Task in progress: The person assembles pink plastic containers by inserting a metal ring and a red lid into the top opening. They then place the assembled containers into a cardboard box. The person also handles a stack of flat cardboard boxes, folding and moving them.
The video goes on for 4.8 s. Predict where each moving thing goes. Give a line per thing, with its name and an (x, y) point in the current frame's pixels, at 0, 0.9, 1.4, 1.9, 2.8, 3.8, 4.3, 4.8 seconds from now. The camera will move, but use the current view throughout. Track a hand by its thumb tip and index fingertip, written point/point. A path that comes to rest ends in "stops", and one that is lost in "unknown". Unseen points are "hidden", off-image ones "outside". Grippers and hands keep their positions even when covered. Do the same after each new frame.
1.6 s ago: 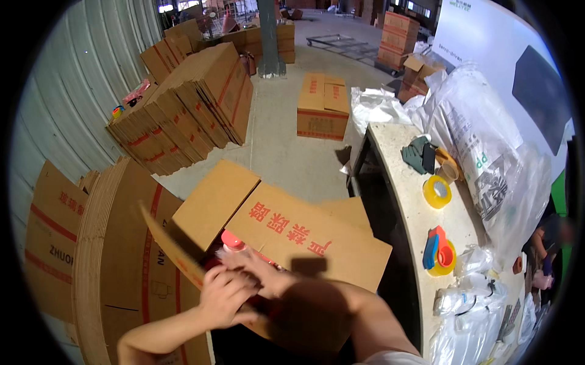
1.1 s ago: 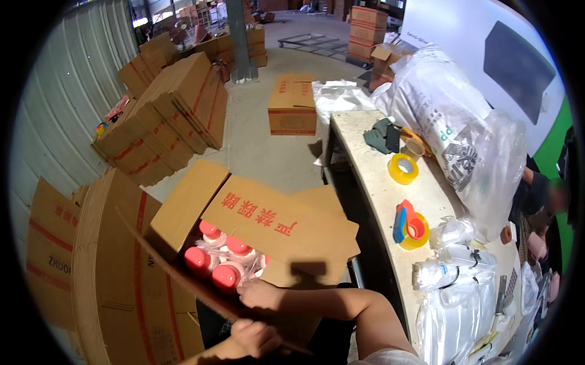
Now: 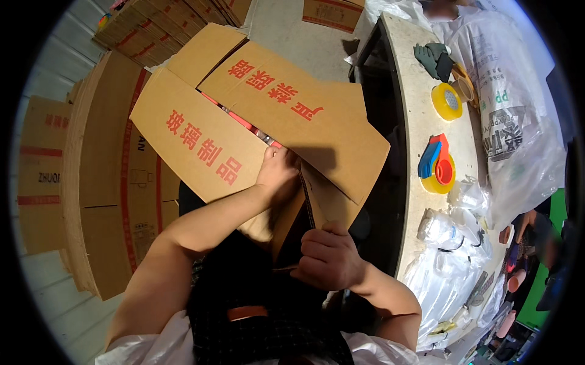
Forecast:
cardboard box filled with pink containers: (256, 144) (275, 133) (254, 116) outside outside stops
empty ZHUOFAN cardboard box: (123, 187) (123, 187) (123, 187) (123, 187) (121, 106) hidden hidden (356, 54)
left hand: (296, 171)/(298, 158) (197, 60)/(181, 61) outside outside (121, 200)/(112, 196) outside outside (209, 11)/outside
right hand: (295, 269)/(314, 267) (363, 199)/(352, 191) (349, 118)/(335, 115) outside (112, 146)/(133, 126) outside (487, 193)/(519, 177) (313, 140)/(347, 129)

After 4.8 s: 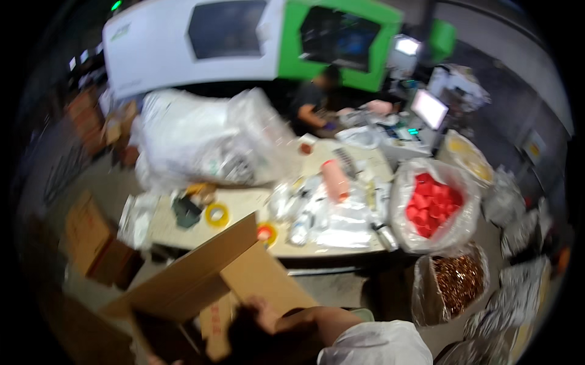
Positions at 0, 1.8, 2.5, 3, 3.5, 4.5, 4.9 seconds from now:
empty ZHUOFAN cardboard box: (210, 297) (224, 335) (215, 338) (215, 338) (214, 338) (231, 343) (242, 339)
red and blue tape dispenser: (265, 235) (233, 336) (232, 332) (167, 359) outside (270, 243) (264, 244)
left hand: (176, 364)/(149, 352) (228, 351)/(211, 343) (203, 342)/(200, 343) outside (152, 357)/(152, 361) outside outside
right hand: (252, 316)/(245, 300) (246, 330)/(244, 322) (237, 329)/(236, 322) (169, 356)/(164, 345) outside/(157, 354) (275, 260)/(266, 246) (276, 286)/(282, 281)

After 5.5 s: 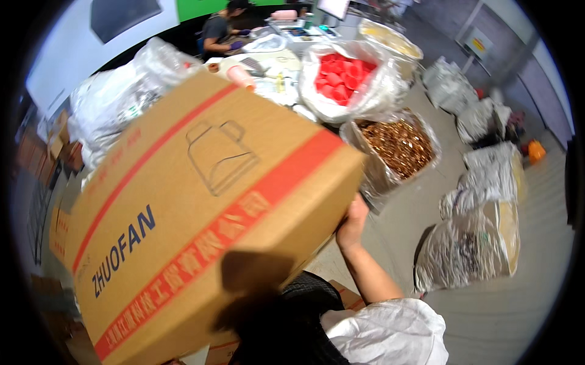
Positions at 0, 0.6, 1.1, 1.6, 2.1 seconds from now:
empty ZHUOFAN cardboard box: (206, 214) (288, 154) (259, 171) stops
left hand: (145, 341)/(150, 330) (237, 259)/(246, 254) (271, 344)/(269, 338) outside outside
right hand: (349, 199)/(337, 190) (315, 161)/(313, 167) (282, 288)/(280, 288) (213, 343)/(207, 344) (137, 331)/(137, 330)

